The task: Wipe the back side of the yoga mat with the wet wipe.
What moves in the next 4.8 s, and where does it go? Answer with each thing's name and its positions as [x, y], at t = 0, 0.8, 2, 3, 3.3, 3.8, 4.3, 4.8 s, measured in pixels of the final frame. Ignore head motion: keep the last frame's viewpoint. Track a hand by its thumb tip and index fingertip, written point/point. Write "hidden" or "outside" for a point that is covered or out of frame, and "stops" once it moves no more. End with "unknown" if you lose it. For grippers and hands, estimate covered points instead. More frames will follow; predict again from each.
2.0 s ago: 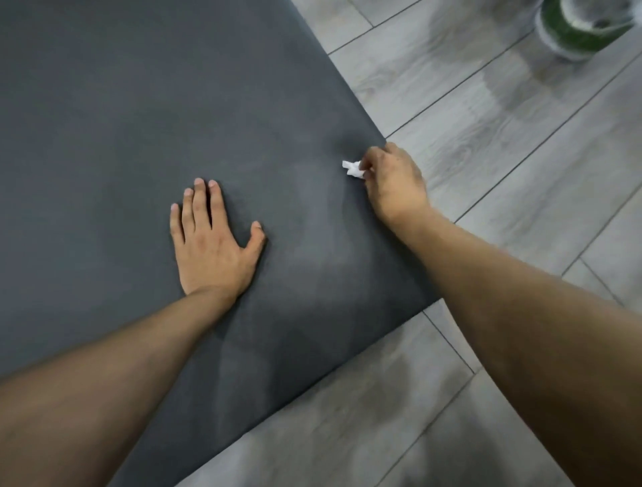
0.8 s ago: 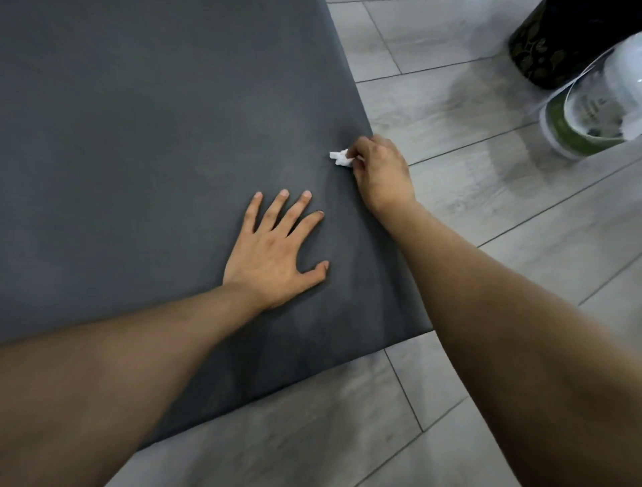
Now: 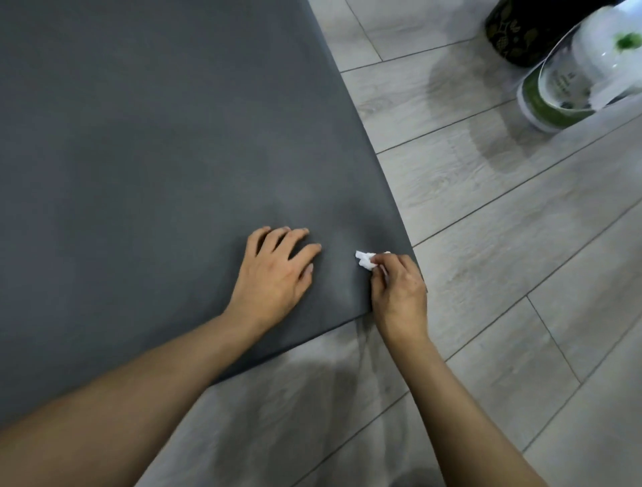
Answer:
crumpled white wet wipe: [368, 260] [318, 172] [245, 334] [239, 292] [293, 207] [203, 201] [186, 199] [42, 252]
left hand: [306, 264]/[309, 242] [279, 276]/[263, 232] [209, 331]/[212, 288] [202, 282]/[201, 259] [173, 224]/[162, 184] [158, 194]/[143, 156] [154, 195]/[143, 153] outside
right hand: [381, 269]/[374, 262] [336, 183]/[331, 178] [263, 347]/[257, 341] [257, 303]/[253, 297] [308, 215]/[306, 212] [222, 203]/[216, 199] [201, 213]/[201, 203] [53, 256]/[54, 250]

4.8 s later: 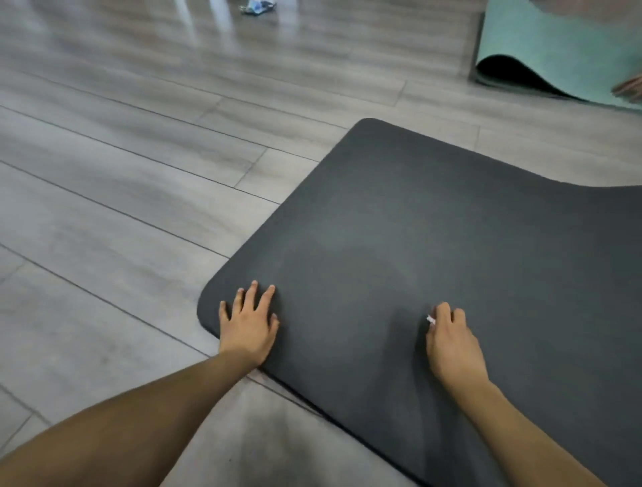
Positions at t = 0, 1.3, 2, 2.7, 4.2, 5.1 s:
dark gray yoga mat: [461, 281] [474, 260] [575, 222] [417, 191] [190, 11] outside
crumpled white wet wipe: [431, 321] [356, 267] [477, 216] [173, 106] hidden hidden
left hand: [272, 311]/[269, 285] [295, 243]/[283, 229] [358, 117]/[355, 127] [102, 41]/[126, 65] unknown
right hand: [434, 327]/[438, 325] [337, 221]/[343, 234] [424, 135]/[402, 132] [170, 43]/[169, 38] unknown

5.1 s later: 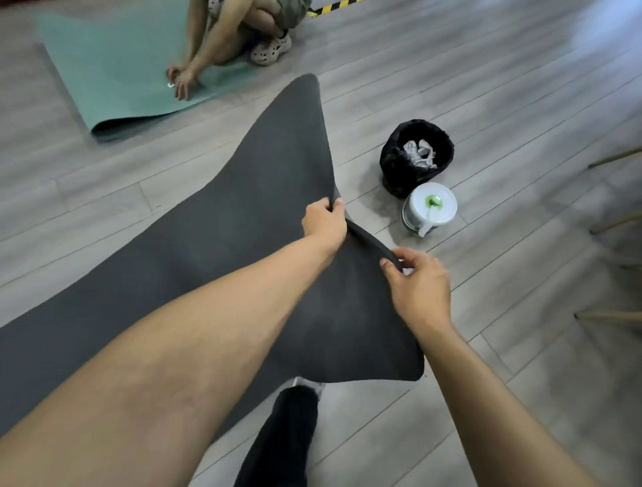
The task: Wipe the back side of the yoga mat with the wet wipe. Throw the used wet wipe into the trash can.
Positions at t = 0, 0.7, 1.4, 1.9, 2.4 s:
dark gray yoga mat: [196, 256] [280, 257] [235, 308] stops
crumpled white wet wipe: hidden hidden [441, 245] [478, 202] [482, 140]
left hand: [340, 199]/[340, 219] [379, 239]/[374, 230] [414, 254]/[408, 247] [453, 215]/[448, 209] [463, 159]/[460, 155]
right hand: [390, 254]/[392, 250] [412, 236]/[414, 241] [445, 247]/[438, 247] [480, 204]/[472, 201] [486, 142]/[484, 134]

